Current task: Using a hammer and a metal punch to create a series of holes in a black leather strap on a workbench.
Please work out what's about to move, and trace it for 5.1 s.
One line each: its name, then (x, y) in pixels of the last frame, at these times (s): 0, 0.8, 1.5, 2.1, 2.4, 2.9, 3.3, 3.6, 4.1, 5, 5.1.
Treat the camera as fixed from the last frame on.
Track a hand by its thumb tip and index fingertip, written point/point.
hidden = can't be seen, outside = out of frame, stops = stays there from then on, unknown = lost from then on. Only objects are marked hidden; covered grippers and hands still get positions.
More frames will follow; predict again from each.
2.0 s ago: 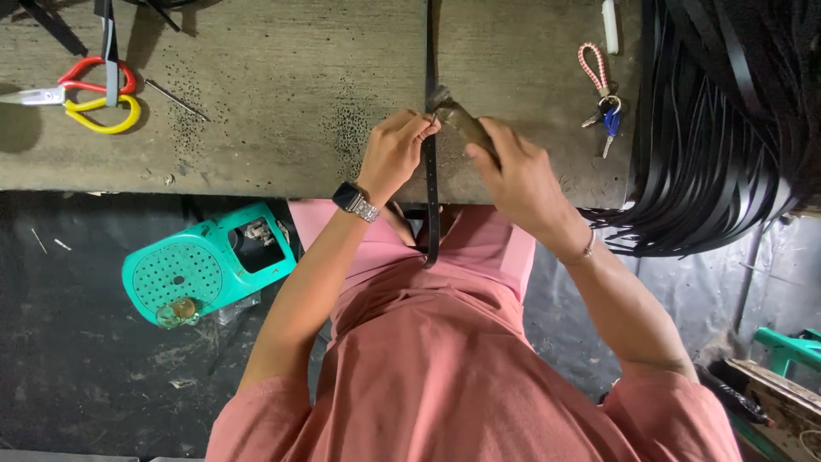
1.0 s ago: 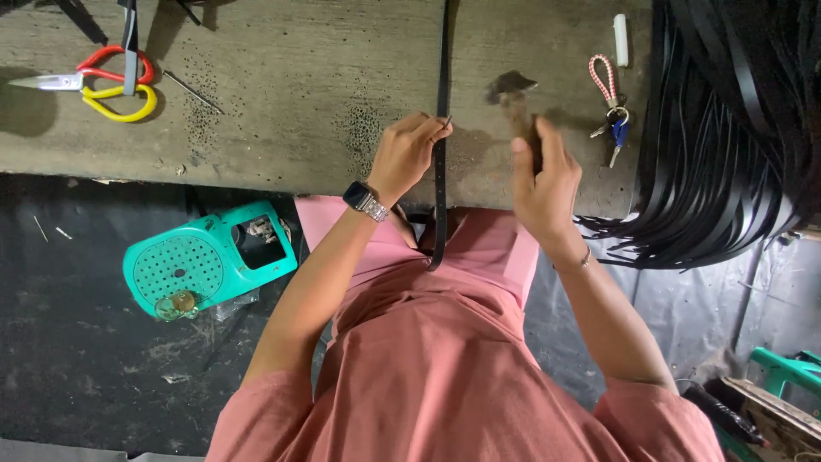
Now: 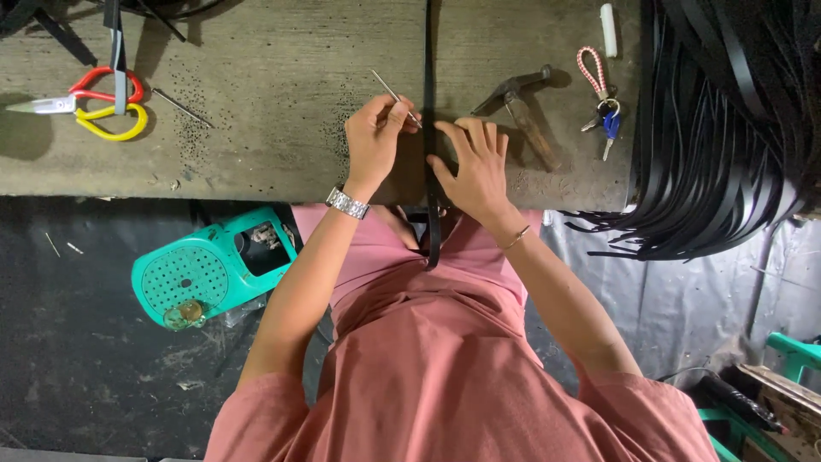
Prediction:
thin metal hole punch: (396, 99) (352, 126) (355, 120) (415, 111) (408, 108) (412, 120) (416, 120) (418, 120) (420, 122) (433, 130) (435, 128)
left hand: (400, 100)/(411, 107) (361, 125)/(365, 125) (361, 121)/(369, 115) (419, 112)/(428, 118) (408, 106)/(420, 113) (415, 119)/(425, 121) (418, 124)/(427, 123) (419, 124)/(426, 125) (424, 127)/(430, 125) (429, 129)/(433, 134) (431, 131)/(432, 136)
right hand: (432, 159)/(439, 127) (432, 161)/(438, 137) (432, 161)/(437, 136) (431, 172)/(438, 159) (432, 176)/(436, 125) (435, 177)/(433, 120) (434, 178)/(434, 123) (435, 178)/(435, 125) (435, 179)/(436, 124) (519, 131)/(534, 126) (510, 135)/(522, 145)

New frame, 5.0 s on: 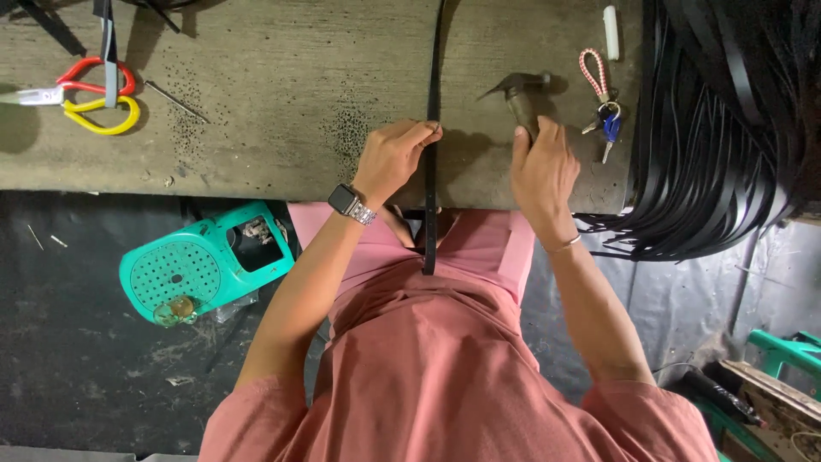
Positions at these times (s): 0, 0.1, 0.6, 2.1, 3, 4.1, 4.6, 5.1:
wooden-handled hammer: (523, 110) (515, 112) (504, 149) (516, 111) (516, 111) (482, 132) (479, 124) (501, 100)
thin metal hole punch: (436, 130) (438, 128) (434, 128) (419, 115) (425, 114) (438, 122) (438, 122) (434, 115)
left hand: (432, 128)/(435, 134) (433, 130)/(434, 136) (434, 132)/(436, 134) (424, 112)/(432, 120) (425, 115)/(435, 121) (431, 125)/(432, 133) stops
right hand: (521, 131)/(536, 127) (513, 136)/(524, 146) (484, 177)/(503, 179) (432, 172)/(450, 138) (432, 171)/(443, 149) (475, 158)/(495, 164) (482, 148)/(496, 156) (464, 136)/(481, 103)

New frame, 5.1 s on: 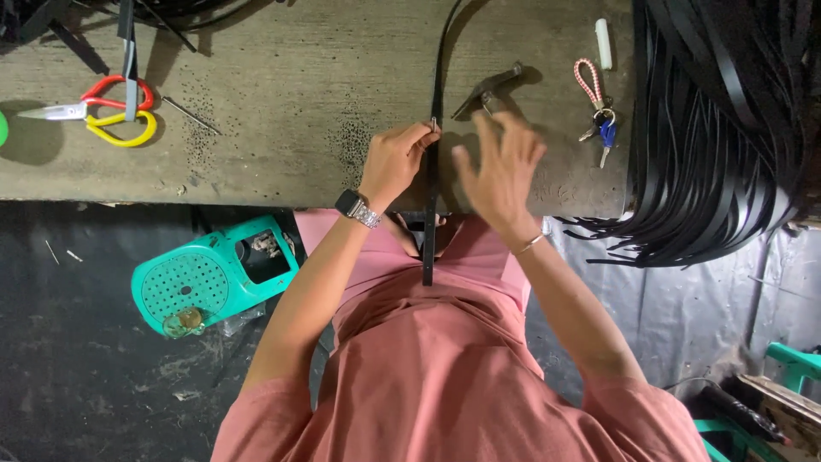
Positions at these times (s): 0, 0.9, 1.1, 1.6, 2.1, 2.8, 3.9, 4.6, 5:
thin metal hole punch: (434, 126) (359, 121) (358, 123) (352, 118) (356, 123) (353, 119) (354, 122) (420, 142) (593, 140)
left hand: (434, 132)/(435, 140) (360, 115)/(374, 128) (359, 116)/(373, 129) (352, 117)/(370, 130) (355, 118)/(370, 132) (354, 116)/(370, 128) (350, 118)/(369, 118) (422, 138)/(432, 135) (540, 110)/(568, 88)
right hand: (463, 145)/(478, 113) (423, 153)/(428, 152) (422, 146)/(428, 154) (435, 142)/(434, 159) (436, 145)/(430, 157) (430, 150)/(420, 170) (387, 228)/(383, 202) (463, 170)/(441, 169) (612, 126)/(593, 126)

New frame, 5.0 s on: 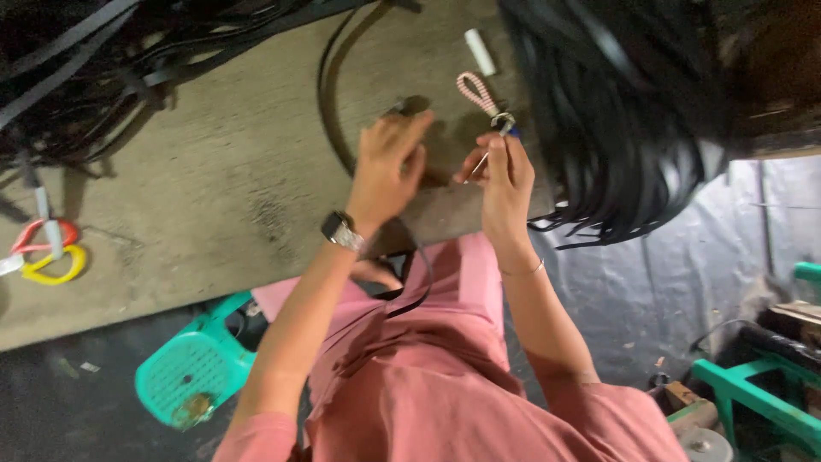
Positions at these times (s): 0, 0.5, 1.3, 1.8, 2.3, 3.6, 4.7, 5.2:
thin metal hole punch: (485, 157) (479, 55) (353, 253) (359, 255) (362, 254) (361, 249) (405, 210) (369, 216)
black leather strap: (337, 144) (337, 144) (337, 144) (337, 144) (337, 144) (337, 144) (337, 144) (332, 170)
white wax stick: (480, 51) (463, 42) (353, 239) (355, 245) (355, 244) (356, 240) (318, 227) (239, 217)
left hand: (421, 146)/(434, 122) (402, 126)/(415, 119) (343, 230)/(347, 222) (357, 240)/(357, 234) (358, 240)/(359, 234) (349, 239)/(350, 233) (305, 225)/(310, 224) (236, 211)/(216, 202)
right hand: (496, 140)/(482, 143) (463, 61)/(476, 70) (357, 255)/(352, 246) (365, 257)/(359, 252) (368, 256)/(359, 250) (365, 250)/(359, 246) (394, 223)/(399, 214) (363, 218)/(373, 212)

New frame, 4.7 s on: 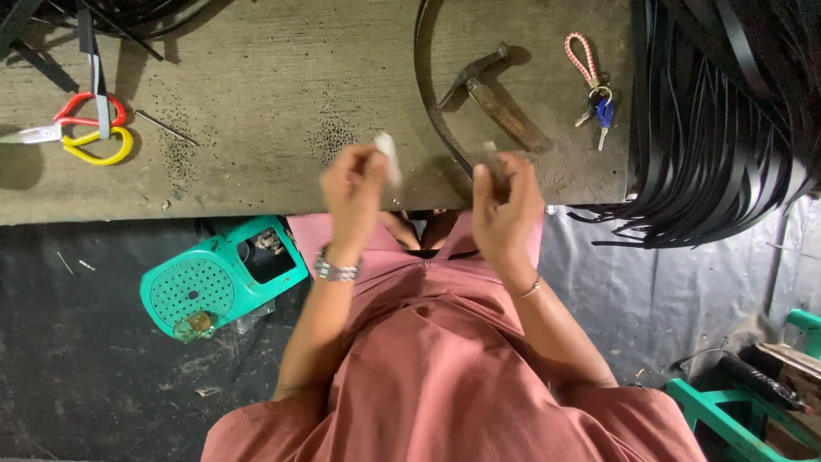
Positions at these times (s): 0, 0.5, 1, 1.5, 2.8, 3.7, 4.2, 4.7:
thin metal hole punch: (494, 159) (435, 162) (454, 164) (393, 172) (344, 128) stops
black leather strap: (428, 105) (417, 102) (412, 106) (413, 107) (409, 106) (443, 30) outside outside
white wax stick: (389, 159) (308, 129) stops
left hand: (377, 153)/(380, 155) (309, 122)/(292, 106) (433, 188)/(451, 167) (405, 214)/(401, 174) (413, 139)/(429, 132) (400, 56)/(437, 57) outside outside
right hand: (479, 170)/(484, 163) (428, 162)/(439, 158) (451, 174)/(460, 154) (445, 210)/(462, 169) (449, 211)/(437, 204) (471, 153)/(464, 194) outside unknown

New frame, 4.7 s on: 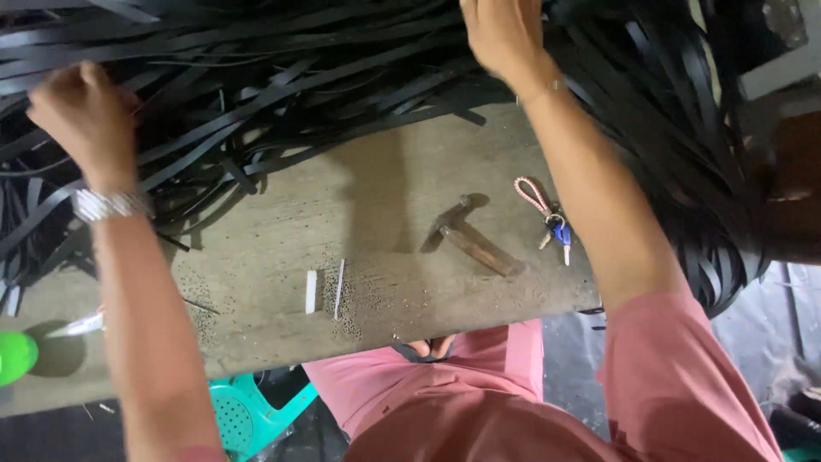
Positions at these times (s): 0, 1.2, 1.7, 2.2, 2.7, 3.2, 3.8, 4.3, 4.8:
black leather strap: hidden (660, 254) (594, 249) (586, 281) (397, 255) (349, 255) (375, 253) (416, 237) (401, 246)
left hand: (87, 69)/(111, 87) (650, 299)/(642, 285) (559, 277)/(566, 276) (552, 331)/(555, 327) (415, 348)/(416, 334) (363, 304)/(366, 292) (392, 306)/(387, 295) (418, 280)/(411, 266) (349, 296)/(342, 294)

